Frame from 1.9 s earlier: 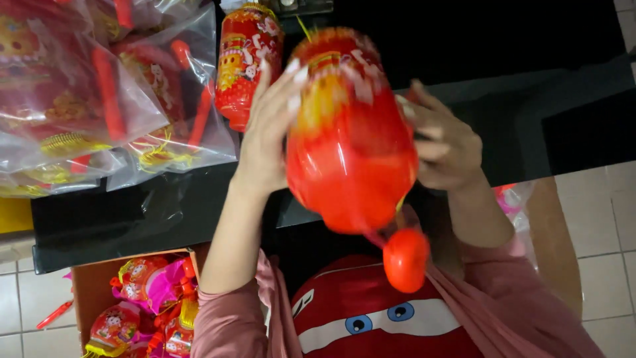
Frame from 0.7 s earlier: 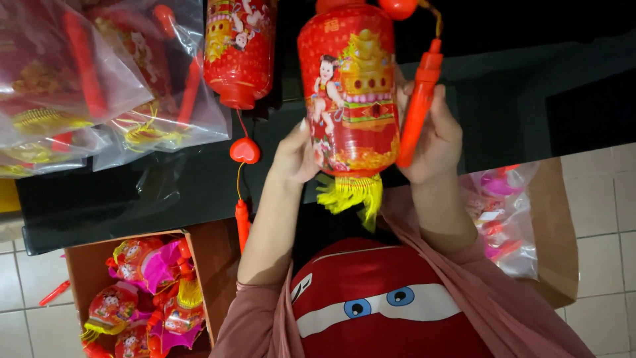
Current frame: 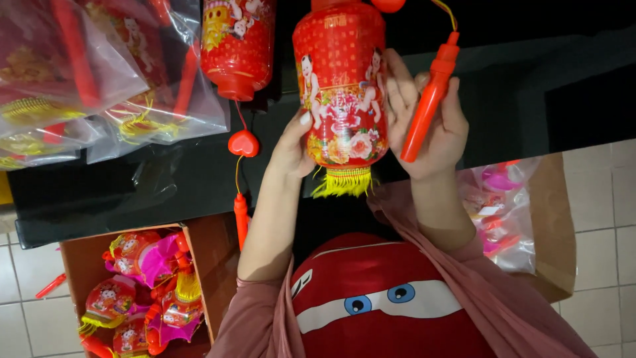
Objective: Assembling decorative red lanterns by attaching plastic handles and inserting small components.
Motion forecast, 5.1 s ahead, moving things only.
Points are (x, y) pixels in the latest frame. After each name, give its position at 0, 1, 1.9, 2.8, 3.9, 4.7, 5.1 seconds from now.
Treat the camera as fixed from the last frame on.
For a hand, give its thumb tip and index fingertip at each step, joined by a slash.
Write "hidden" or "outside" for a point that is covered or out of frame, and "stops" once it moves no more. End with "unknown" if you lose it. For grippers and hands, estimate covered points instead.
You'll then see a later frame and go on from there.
red printed lantern with yellow tassel: (343, 85) (335, 107) (340, 106) (299, 68) stops
red plastic handle tube: (428, 104) (390, 165) (405, 115) (382, 91) (401, 86) (396, 77) (401, 81)
left hand: (311, 118)/(332, 96) (336, 140)/(295, 75) (327, 130)/(325, 108) (355, 137)/(327, 110) (377, 68)/(386, 51) stops
right hand: (451, 84)/(419, 84) (384, 173)/(383, 148) (414, 97)/(395, 106) (385, 75)/(369, 71) (418, 90)/(411, 81) (429, 87)/(421, 104) (434, 89)/(426, 106)

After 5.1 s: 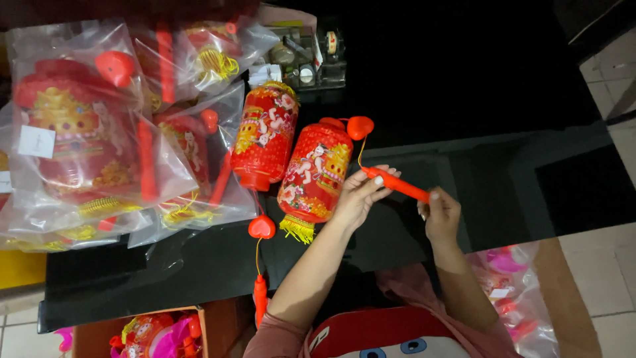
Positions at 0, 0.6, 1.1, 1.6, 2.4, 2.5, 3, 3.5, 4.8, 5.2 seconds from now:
right hand: (429, 191)/(425, 204) (432, 194)/(423, 203) (427, 196)/(422, 205) (418, 198)/(421, 202) (424, 195)/(421, 207) (423, 195)/(421, 207) (419, 199)/(422, 199) (425, 191)/(419, 204) (435, 189)/(429, 200) (425, 194)/(430, 196)

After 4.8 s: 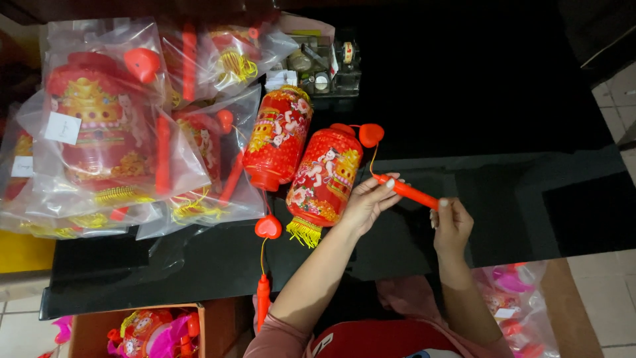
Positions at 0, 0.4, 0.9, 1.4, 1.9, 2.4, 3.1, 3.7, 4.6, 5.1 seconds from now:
red plastic handle tube: (412, 194) (416, 195) (411, 193) (416, 195) (411, 195) (389, 206) (396, 173) (391, 199) (363, 107) (408, 132)
blue and white battery: hidden hidden hidden hidden hidden (377, 180) (378, 204) (382, 189) (359, 113) (361, 118)
blue and white battery: hidden hidden hidden hidden hidden hidden (381, 212) (381, 200) (354, 119) (319, 127)
left hand: (394, 180)/(397, 172) (391, 177)/(396, 169) (391, 179)/(396, 169) (389, 178)/(396, 169) (386, 178)/(393, 169) (370, 167)/(385, 169) (376, 172)/(393, 172) (372, 174)/(383, 172) (382, 180)/(384, 171) (381, 180)/(384, 170)
right hand: (442, 200)/(436, 210) (432, 204)/(436, 206) (435, 201)/(430, 213) (432, 204)/(434, 207) (429, 207)/(430, 208) (391, 225)/(396, 217) (406, 151)/(403, 144) (378, 199)/(386, 181) (358, 120)/(363, 108) (411, 111)/(402, 111)

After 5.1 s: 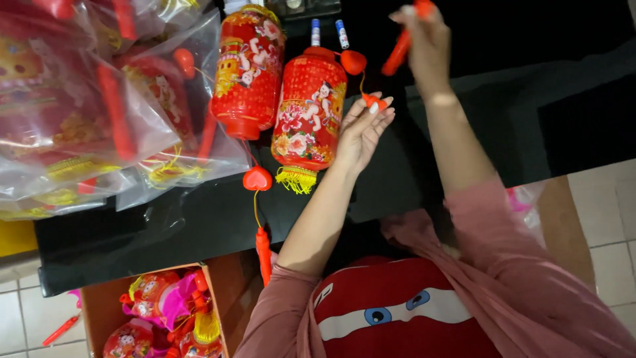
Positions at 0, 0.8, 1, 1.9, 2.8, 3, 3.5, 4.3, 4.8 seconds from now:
red plastic handle tube: (403, 45) (400, 134) (400, 131) (402, 131) (401, 132) (403, 127) (397, 123) (399, 124) (404, 133)
right hand: (406, 16)/(396, 18) (400, 148)/(404, 140) (402, 145)/(404, 135) (441, 137)/(425, 105) (385, 40)/(378, 42) (438, 111)/(418, 98) (407, 140)/(405, 124) (410, 140)/(407, 127) (406, 145)/(411, 127)

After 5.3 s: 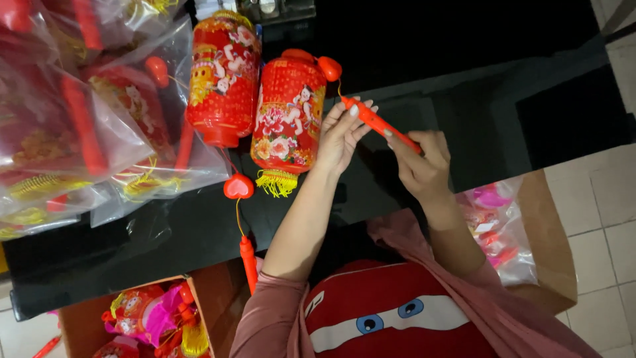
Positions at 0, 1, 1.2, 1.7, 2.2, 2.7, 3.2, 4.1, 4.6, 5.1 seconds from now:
red printed lantern with yellow tassel: (288, 112) (288, 112) (288, 112) (288, 112) (288, 112) (288, 112) (290, 128) (316, 113) (324, 119) (349, 164)
red plastic handle tube: (387, 130) (387, 129) (388, 130) (385, 131) (380, 128) (384, 136) (397, 148) (410, 141) (403, 140) (422, 165)
left hand: (356, 109)/(358, 99) (355, 110)/(360, 94) (355, 111)/(360, 96) (356, 112)/(360, 96) (356, 112)/(359, 96) (358, 116)/(362, 98) (382, 133)/(382, 111) (291, 155)/(296, 117) (295, 149)/(310, 124) (342, 206)/(314, 126)
right hand: (399, 142)/(388, 135) (401, 139)/(401, 137) (392, 142)/(407, 131) (393, 139)/(398, 139) (397, 135)/(390, 148) (398, 130)/(390, 144) (404, 142)/(396, 145) (430, 131)/(389, 150) (421, 133)/(384, 153) (409, 169)/(405, 161)

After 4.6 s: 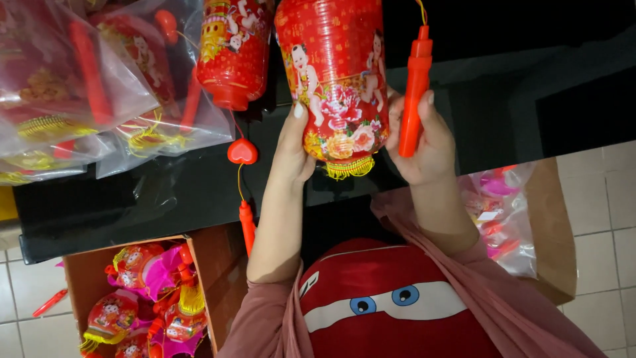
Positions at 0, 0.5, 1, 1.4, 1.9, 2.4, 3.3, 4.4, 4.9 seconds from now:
red printed lantern with yellow tassel: (334, 78) (356, 124) (365, 152) (372, 128) (358, 118) (359, 108) (338, 107) (375, 169) (369, 121)
red plastic handle tube: (414, 101) (432, 129) (423, 171) (446, 99) (423, 92) (420, 110) (415, 122) (432, 237) (438, 127)
left hand: (302, 104)/(319, 83) (346, 163)/(323, 73) (351, 159)/(348, 157) (334, 171)/(335, 93) (312, 139)/(330, 110) (325, 127)/(323, 96) (307, 141)/(331, 114) (362, 208)/(351, 170) (363, 177)/(324, 91)
right hand: (434, 94)/(394, 115) (418, 133)/(415, 124) (432, 169)/(416, 175) (428, 128)/(417, 98) (405, 107)/(407, 86) (433, 101)/(420, 84) (430, 112)/(404, 98) (430, 215)/(427, 215) (432, 138)/(429, 119)

